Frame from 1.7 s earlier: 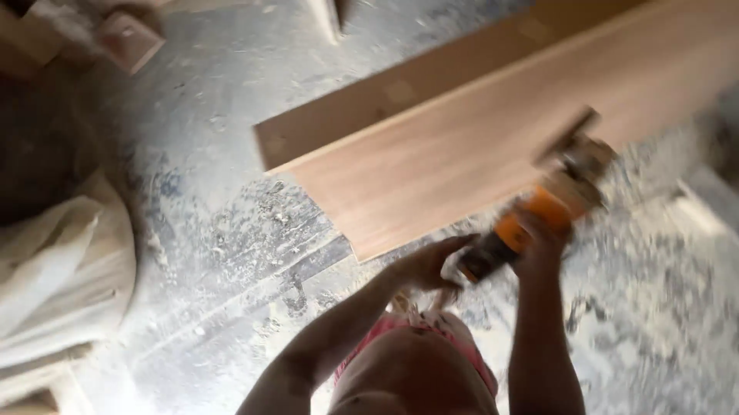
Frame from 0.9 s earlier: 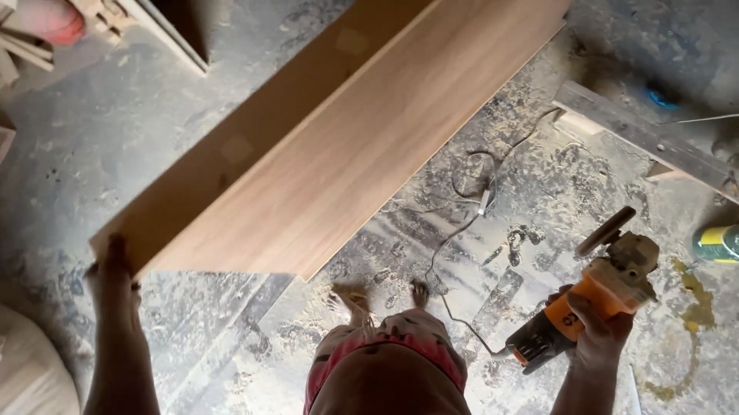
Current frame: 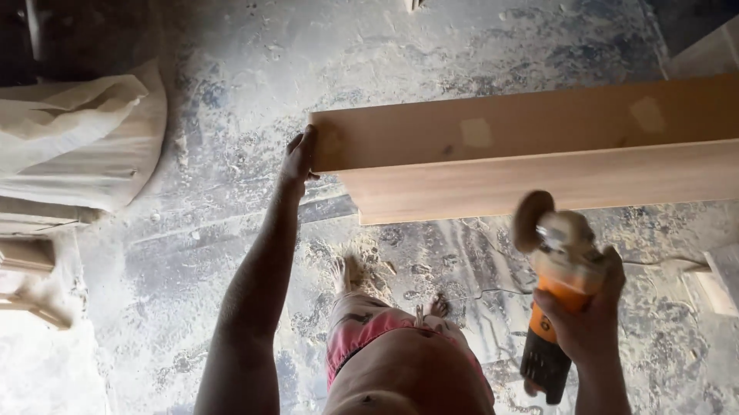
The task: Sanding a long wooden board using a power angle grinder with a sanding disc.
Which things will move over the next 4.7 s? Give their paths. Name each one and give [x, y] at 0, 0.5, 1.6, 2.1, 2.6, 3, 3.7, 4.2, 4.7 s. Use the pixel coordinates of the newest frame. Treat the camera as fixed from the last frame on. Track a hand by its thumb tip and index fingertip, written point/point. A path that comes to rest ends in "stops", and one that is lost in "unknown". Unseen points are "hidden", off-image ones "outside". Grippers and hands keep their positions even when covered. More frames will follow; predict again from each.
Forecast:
orange angle grinder with sanding disc: [562, 288] [357, 195] [353, 165] [367, 171] [368, 168] [365, 184] [371, 152] [365, 139] [366, 176]
left hand: [310, 127]/[321, 138] [357, 185]/[353, 144] [365, 188]/[363, 167] [361, 182]/[358, 163] [362, 185]/[360, 165] [362, 187]/[359, 170] [366, 194]/[363, 171] stops
right hand: [538, 296]/[595, 252] [340, 213]/[379, 154] [333, 182]/[381, 123] [348, 188]/[398, 130] [351, 186]/[399, 128] [350, 204]/[397, 148] [355, 168]/[399, 109] [350, 156]/[390, 97] [351, 192]/[397, 135]

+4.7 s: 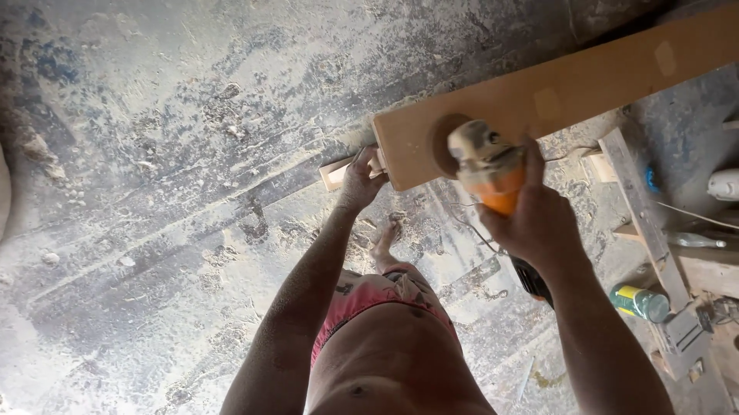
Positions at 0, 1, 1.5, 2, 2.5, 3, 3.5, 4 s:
orange angle grinder with sanding disc: [497, 190] [612, 157] [535, 166] [594, 141] [585, 138] [528, 138] [555, 120] [481, 151]
left hand: [394, 175]/[385, 150] [383, 173]/[377, 137] [376, 176]/[376, 168] [379, 180]/[381, 169] [379, 183]/[381, 167] [382, 179]/[382, 160] [384, 176]/[382, 154] [390, 173]/[382, 161]
right hand: [482, 211]/[525, 139] [597, 174]/[655, 120] [525, 192]/[567, 121] [582, 167]/[638, 106] [574, 172]/[614, 102] [518, 170]/[555, 97] [552, 147]/[593, 83] [479, 179]/[505, 111]

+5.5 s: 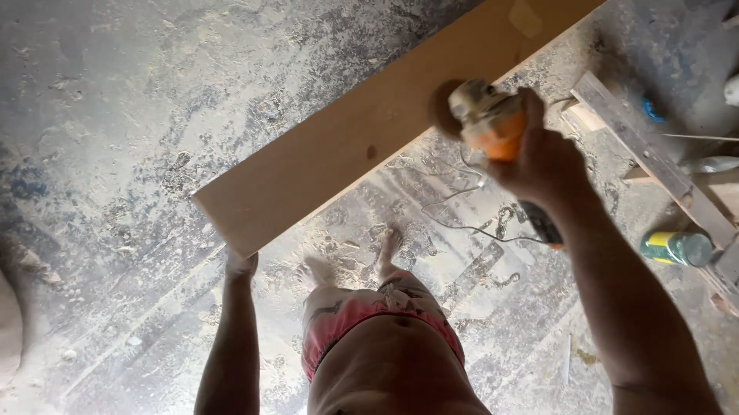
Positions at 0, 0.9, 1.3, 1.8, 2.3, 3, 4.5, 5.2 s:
orange angle grinder with sanding disc: [499, 138] [397, 167] [552, 88] [606, 38] [522, 72] [532, 69] [616, 36] [390, 156]
left hand: [234, 232]/[243, 198] [189, 197]/[205, 211] [184, 197]/[203, 210] [181, 198]/[199, 218] [165, 219]/[183, 231] [182, 200]/[198, 212] [184, 199]/[191, 216] [198, 199]/[201, 216]
right hand: [489, 173]/[520, 98] [406, 199]/[403, 120] [546, 124]/[582, 38] [596, 76]/outside [525, 100]/[541, 21] [533, 100]/[563, 18] [606, 62]/outside [403, 182]/[396, 105]

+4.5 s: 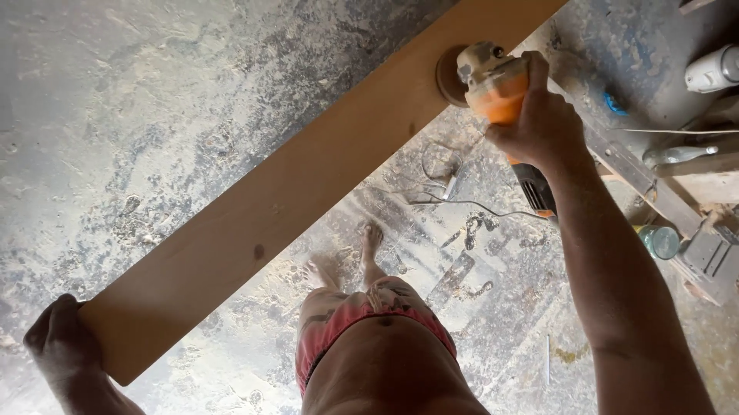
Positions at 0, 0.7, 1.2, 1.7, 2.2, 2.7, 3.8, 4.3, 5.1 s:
orange angle grinder with sanding disc: [503, 106] [266, 262] [378, 144] [268, 302] [289, 279] [290, 285] [227, 330] [292, 260] [456, 145]
left hand: [71, 307]/[79, 326] [86, 305]/[88, 326] [93, 311]/[87, 323] [97, 291]/[107, 309] [112, 269]/[133, 277] [120, 264]/[139, 273] [124, 263]/[146, 269] [128, 278]/[136, 271] [184, 171]/[199, 202]
right hand: [496, 134]/[529, 59] [289, 283]/[261, 214] [377, 170]/[386, 97] [286, 318]/[252, 252] [296, 309]/[292, 226] [299, 309]/[290, 231] [247, 351]/[208, 283] [283, 294]/[317, 255] [459, 172]/[470, 93]

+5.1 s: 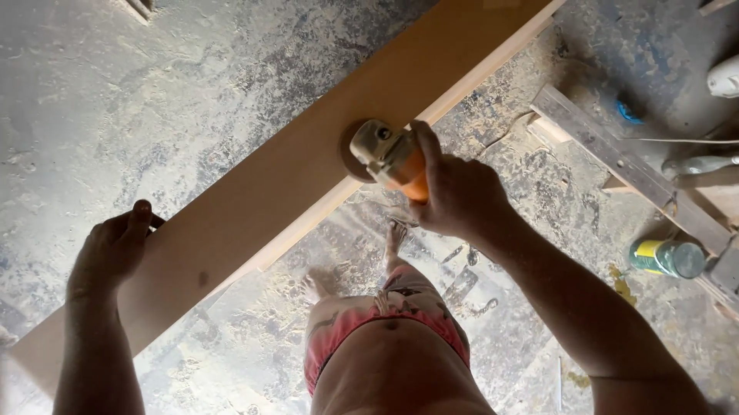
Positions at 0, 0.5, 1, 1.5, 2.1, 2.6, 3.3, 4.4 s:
orange angle grinder with sanding disc: [406, 175] [602, 15] [529, 51] [273, 213] [390, 98] [511, 8] [317, 209] [367, 213]
left hand: [143, 203]/[163, 231] [148, 185]/[176, 218] [150, 178]/[184, 205] [112, 199]/[136, 195] [137, 189]/[173, 198] [141, 200]/[175, 201] [146, 196]/[176, 199] [139, 190]/[170, 185]
right hand: [413, 203]/[417, 123] [595, 47]/outside [531, 80]/outside [305, 234]/[256, 164] [401, 126]/[397, 51] [507, 32]/outside [343, 236]/[317, 167] [375, 237]/[372, 166]

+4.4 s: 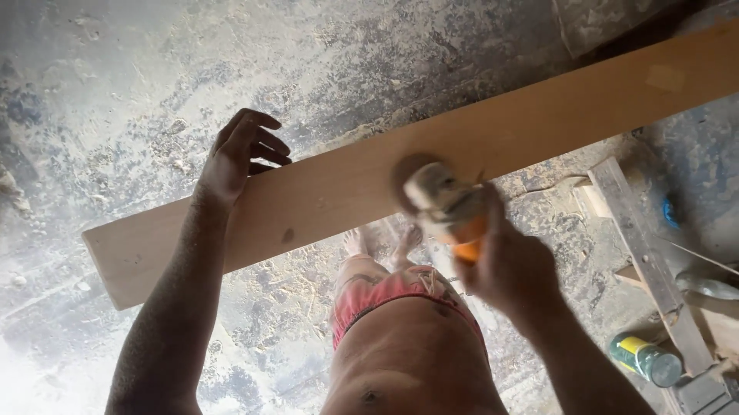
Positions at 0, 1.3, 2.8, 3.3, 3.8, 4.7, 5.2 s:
orange angle grinder with sanding disc: [462, 231] [323, 257] outside [704, 132] [689, 127] [691, 132] [727, 128]
left hand: [252, 119]/[276, 124] [186, 142]/[201, 132] [446, 57]/[446, 79] [448, 56]/[447, 79] [450, 63]/[448, 84] [453, 60]/[450, 83] [462, 55]/[456, 81]
right hand: [460, 256]/[487, 190] [336, 290]/[332, 210] outside [693, 163]/[736, 113] [677, 158]/[725, 85] [682, 163]/[729, 90] [710, 150]/outside

